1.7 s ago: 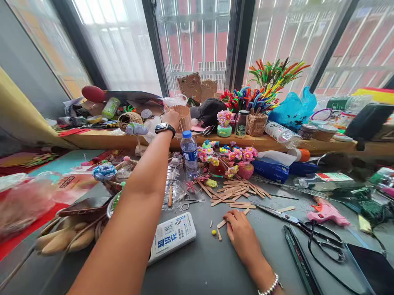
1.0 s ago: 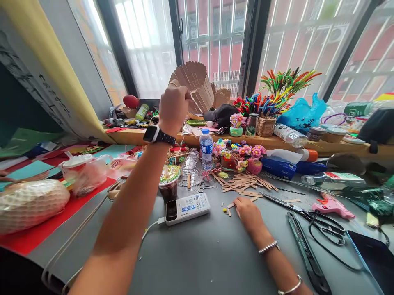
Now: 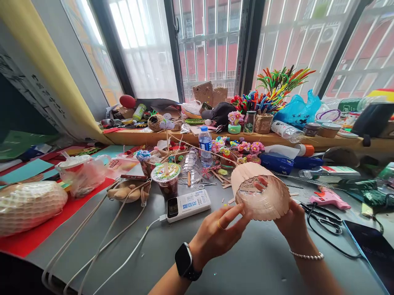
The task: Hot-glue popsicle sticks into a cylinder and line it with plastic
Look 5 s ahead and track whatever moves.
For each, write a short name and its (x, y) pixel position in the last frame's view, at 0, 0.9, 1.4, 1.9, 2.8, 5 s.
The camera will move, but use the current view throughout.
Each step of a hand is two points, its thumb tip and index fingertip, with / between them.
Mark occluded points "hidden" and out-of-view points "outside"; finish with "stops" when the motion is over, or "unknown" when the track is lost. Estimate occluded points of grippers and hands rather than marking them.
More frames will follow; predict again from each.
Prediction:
popsicle stick cylinder with plastic base: (260, 192) hidden hidden (293, 187) (255, 187) (236, 211)
length of jute twine: (203, 149) (205, 156) (206, 161) (245, 240) (219, 178) (216, 190)

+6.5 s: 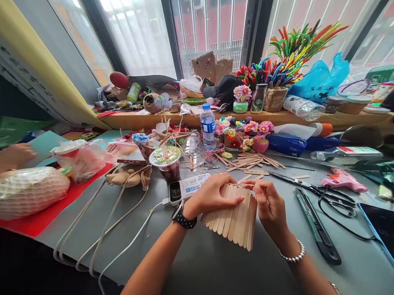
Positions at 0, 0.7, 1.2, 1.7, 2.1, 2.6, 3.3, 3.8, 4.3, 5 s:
popsicle stick cylinder with plastic base: (234, 215) (248, 215) (244, 216) (247, 218) (248, 220) (250, 220) (250, 221) (250, 222) (249, 220) (248, 219)
length of jute twine: (245, 185) (250, 189) (248, 191) (251, 194) (250, 196) (250, 196) (252, 196) (250, 196) (248, 191) (250, 184)
left hand: (244, 200)/(238, 190) (257, 203)/(251, 186) (240, 187)/(244, 190) (243, 192)/(247, 192) (246, 192)/(249, 192) (246, 191)/(249, 193) (249, 193)/(250, 193) (249, 193)/(250, 194) (243, 188)/(247, 191) (240, 188)/(244, 192)
right hand: (256, 189)/(250, 188) (268, 185)/(262, 194) (260, 190)/(259, 202) (261, 197)/(255, 183) (263, 204)/(246, 195) (266, 205)/(250, 196) (265, 201)/(256, 199) (262, 200)/(250, 196) (255, 194)/(246, 188) (260, 176)/(256, 173)

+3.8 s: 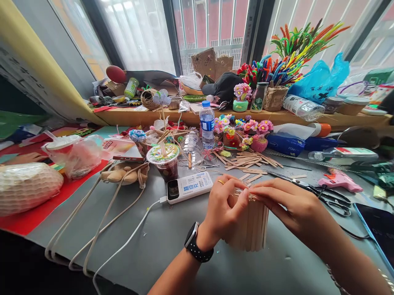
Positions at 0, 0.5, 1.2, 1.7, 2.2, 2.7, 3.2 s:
popsicle stick cylinder with plastic base: (249, 222) (248, 220) (247, 219) (248, 219) (247, 218) (245, 216) (247, 210)
length of jute twine: (250, 196) (247, 191) (250, 184) (269, 198) (269, 194) (258, 188) (234, 168)
left hand: (249, 192)/(250, 193) (243, 187)/(247, 191) (240, 187)/(244, 191) (239, 187)/(245, 191) (237, 186)/(242, 190) (238, 184)/(247, 181) (241, 179)/(244, 183)
right hand: (262, 200)/(250, 196) (255, 193)/(246, 187) (260, 175)/(256, 173) (305, 156)/(301, 155) (269, 161)/(262, 165) (270, 188)/(264, 187) (227, 158)/(219, 148)

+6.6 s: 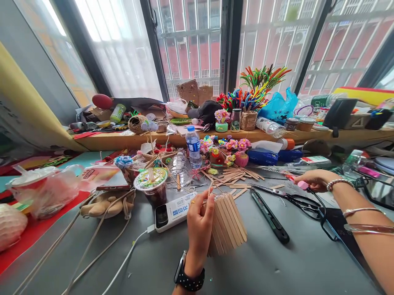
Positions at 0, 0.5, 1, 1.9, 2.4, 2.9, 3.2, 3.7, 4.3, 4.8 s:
pink hot glue gun: (300, 181) (290, 184) (288, 180) (288, 180) (288, 180) (288, 180) (288, 180) (290, 182) (292, 185) (278, 170)
right hand: (295, 168)/(296, 167) (292, 169)/(294, 169) (293, 170)/(295, 168) (282, 175)/(283, 172) (277, 164)/(279, 161) (280, 163)/(282, 159) (284, 172)/(288, 168) unknown

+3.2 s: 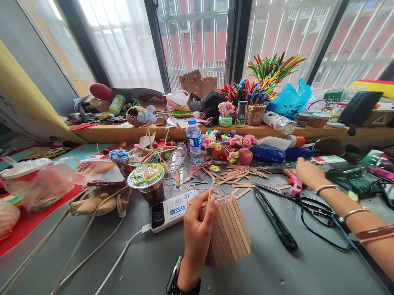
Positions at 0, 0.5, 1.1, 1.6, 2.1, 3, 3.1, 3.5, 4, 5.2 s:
popsicle stick cylinder with plastic base: (227, 230) (227, 234) (226, 232) (228, 234) (238, 227) (243, 223) (244, 223) (244, 223) (247, 220) (247, 218)
pink hot glue gun: (294, 181) (298, 184) (303, 188) (291, 172) (290, 182) (297, 184) (296, 185) (291, 190) (290, 190) (295, 189)
length of jute twine: (212, 188) (212, 189) (211, 188) (214, 189) (221, 187) (231, 198) (232, 198) (231, 198) (232, 195) (231, 185)
left hand: (213, 200)/(214, 192) (213, 200)/(214, 191) (212, 199)/(214, 190) (213, 202)/(215, 193) (221, 197)/(223, 189) (242, 202)/(240, 198) (241, 199)/(241, 200) (226, 189)/(233, 197) (229, 190)/(233, 193) (232, 186)/(236, 188)

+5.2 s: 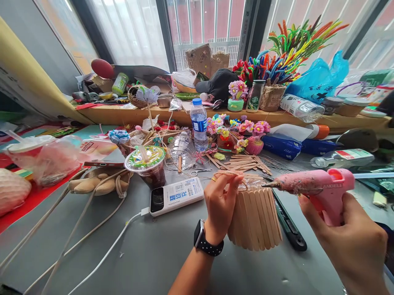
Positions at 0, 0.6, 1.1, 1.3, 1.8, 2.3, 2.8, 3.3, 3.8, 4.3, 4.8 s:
popsicle stick cylinder with plastic base: (254, 215) (256, 199) (252, 193) (253, 197) stops
pink hot glue gun: (321, 188) (322, 179) (322, 180) (322, 181) (321, 182) (320, 180) (326, 183) (321, 182) (319, 181) (323, 182) (327, 184)
length of jute twine: (237, 176) (251, 161) (249, 163) (253, 169) stops
left hand: (239, 177)/(243, 179) (252, 162)/(250, 167) (248, 162)/(248, 165) (253, 168)/(255, 173) (252, 166)/(251, 168) (251, 164)/(250, 167) (253, 165)/(252, 168) stops
right hand: (298, 197)/(320, 207) (302, 189)/(323, 203) (304, 187)/(325, 202) (303, 189)/(324, 203) (308, 194)/(326, 209) (310, 196)/(325, 210) (305, 192)/(326, 205) (302, 193)/(322, 206) (307, 193)/(325, 209) (308, 193)/(331, 212) (301, 190)/(322, 204)

